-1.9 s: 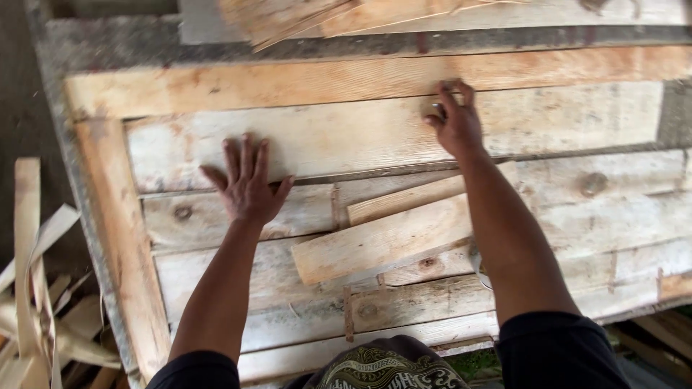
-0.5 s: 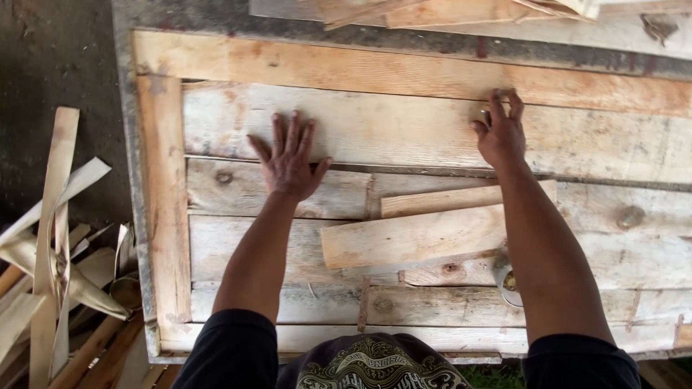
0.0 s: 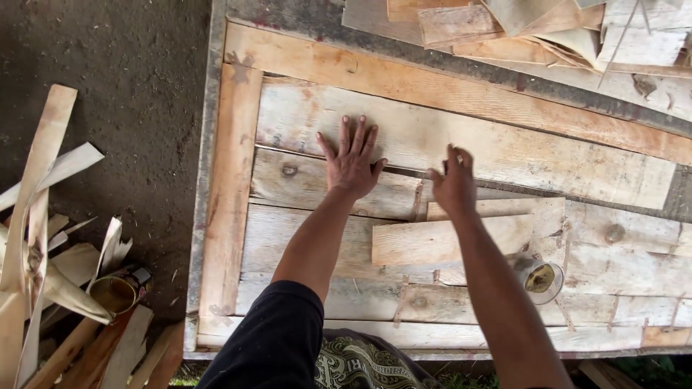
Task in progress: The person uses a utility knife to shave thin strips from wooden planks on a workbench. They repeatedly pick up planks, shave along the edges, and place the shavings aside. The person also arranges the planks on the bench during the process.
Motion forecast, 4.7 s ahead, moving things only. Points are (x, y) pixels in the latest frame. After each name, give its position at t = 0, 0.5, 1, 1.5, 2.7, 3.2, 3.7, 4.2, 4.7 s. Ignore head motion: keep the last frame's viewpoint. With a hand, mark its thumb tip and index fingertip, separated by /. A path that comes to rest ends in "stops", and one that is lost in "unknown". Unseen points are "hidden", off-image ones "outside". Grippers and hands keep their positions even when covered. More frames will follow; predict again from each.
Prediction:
red utility knife: (482, 151) (441, 167) (397, 183) (398, 187) (433, 292) (457, 313) (496, 316) (534, 240) (567, 256)
short wide veneer piece: (450, 240) (450, 240) (450, 240) (450, 240) (445, 228) (437, 223) (436, 235) stops
wide pale veneer plank: (454, 144) (465, 145) (468, 144) (471, 145) (486, 145) stops
left hand: (386, 160)/(375, 127) (365, 158)/(364, 129) (361, 155)/(366, 128) (325, 168)/(316, 137) (376, 241)/(373, 216) (379, 239)/(362, 217) (387, 254)/(370, 245) (444, 225)/(422, 210) (433, 221)/(419, 210)
right hand: (429, 172)/(450, 146) (391, 191)/(403, 164) (390, 192)/(400, 164) (393, 193)/(403, 166) (440, 247)/(468, 236) (467, 273)/(482, 258) (498, 279)/(493, 262) (560, 202)/(564, 200) (568, 220)/(568, 212)

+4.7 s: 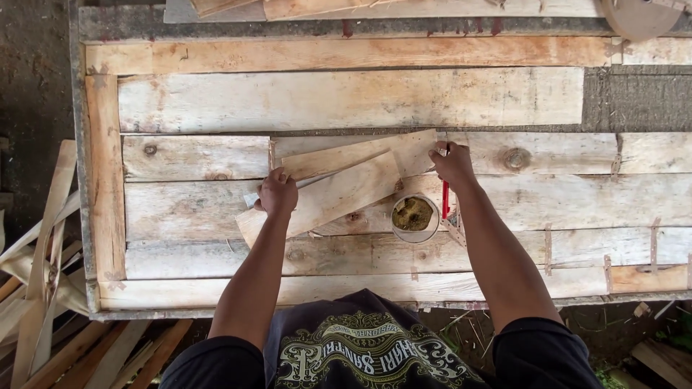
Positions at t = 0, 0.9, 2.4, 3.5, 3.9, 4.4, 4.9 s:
red utility knife: (446, 192) (429, 186) (371, 248) (606, 140) (632, 28) outside (640, 20)
short tapered veneer piece: (359, 152) (338, 162) (354, 183) stops
left hand: (292, 178)/(283, 172) (256, 181)/(250, 180) (354, 268)/(358, 270) (581, 156)/(554, 139) (602, 83)/(572, 75) (563, 83)/(545, 81) (553, 92)/(542, 84)
right hand: (432, 153)/(438, 147) (418, 142)/(422, 141) (375, 221)/(378, 222) (628, 99)/(613, 107) outside outside outside

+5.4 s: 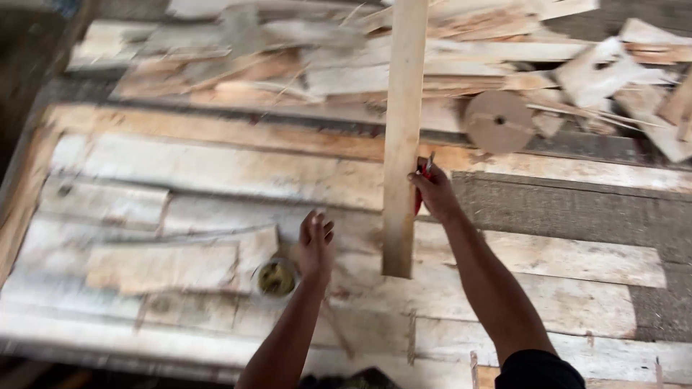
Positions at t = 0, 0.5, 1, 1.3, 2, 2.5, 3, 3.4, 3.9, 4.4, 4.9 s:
red utility knife: (422, 184) (310, 236) (228, 261) (226, 235) (217, 193) (216, 181) (175, 160) (175, 157) (175, 166) (172, 168) (196, 146)
long narrow veneer strip: (407, 97) (196, 175) (33, 235) (56, 231) (128, 176) (146, 165) (138, 160) (137, 159) (137, 160) (134, 156) (148, 144)
left hand: (314, 220)/(315, 214) (193, 254)/(202, 241) (131, 256)/(131, 253) (138, 239)/(141, 238) (183, 200)/(189, 201) (108, 171)/(87, 142) (113, 160)/(101, 135) (113, 160)/(101, 135) (106, 175)/(99, 146) (97, 172)/(98, 153) (105, 147)/(91, 122)
right hand: (406, 175)/(407, 162) (298, 243)/(296, 238) (223, 276)/(219, 258) (224, 239)/(217, 225) (217, 210)/(213, 175) (217, 194)/(216, 163) (169, 166)/(174, 145) (167, 165)/(173, 144) (167, 188)/(171, 154) (164, 178)/(170, 161) (189, 151)/(194, 139)

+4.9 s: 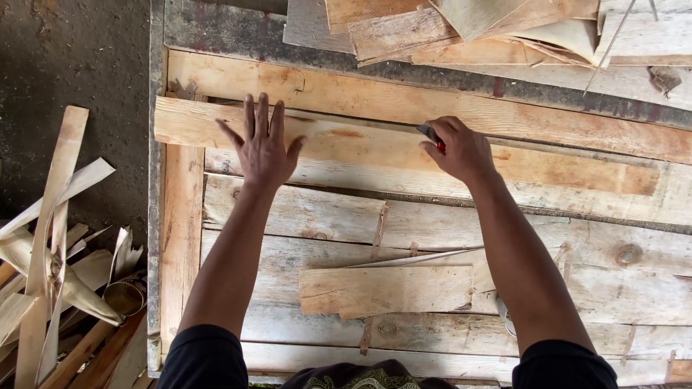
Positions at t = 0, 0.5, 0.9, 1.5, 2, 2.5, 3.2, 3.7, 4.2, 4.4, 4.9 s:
red utility knife: (435, 138) (443, 158) stops
left hand: (303, 137)/(283, 100) (305, 147)/(279, 106) (304, 147)/(280, 108) (305, 145)/(278, 107) (310, 145)/(280, 111) (306, 141)/(284, 112) (320, 135)/(286, 109) (308, 139)/(285, 109) (303, 142)/(274, 112) (299, 142)/(269, 115) (304, 155)/(269, 114)
right hand: (424, 146)/(428, 125) (423, 176)/(439, 133) (423, 178)/(435, 137) (423, 171)/(437, 136) stops

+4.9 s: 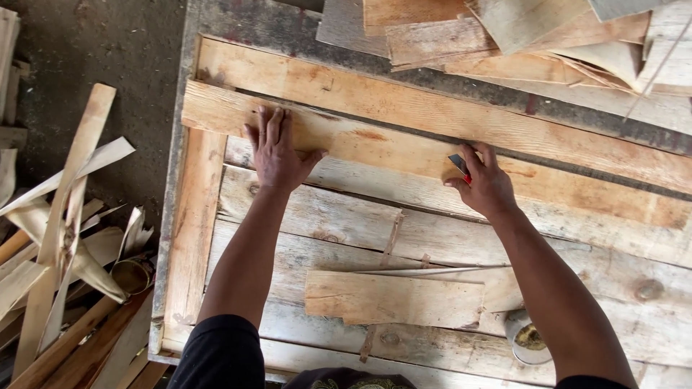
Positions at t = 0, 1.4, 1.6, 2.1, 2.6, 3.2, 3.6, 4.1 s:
red utility knife: (463, 169) (458, 169) (462, 168) (347, 130) (259, 93) (286, 99) (309, 104) (344, 114)
long narrow veneer strip: (422, 156) (416, 153) (410, 151) (395, 151) (367, 147) (372, 148) (383, 150) (392, 155)
left hand: (323, 155)/(292, 111) (325, 155)/(288, 111) (330, 152)/(288, 110) (332, 150)/(290, 112) (327, 151)/(288, 113) (330, 145)/(283, 112) stops
right hand: (444, 183)/(461, 144) (445, 184)/(456, 145) (443, 183)/(460, 144) (328, 118)/(336, 118) (277, 106)/(279, 95) (306, 111)/(294, 92) (328, 119)/(316, 98) (364, 130)/(350, 106)

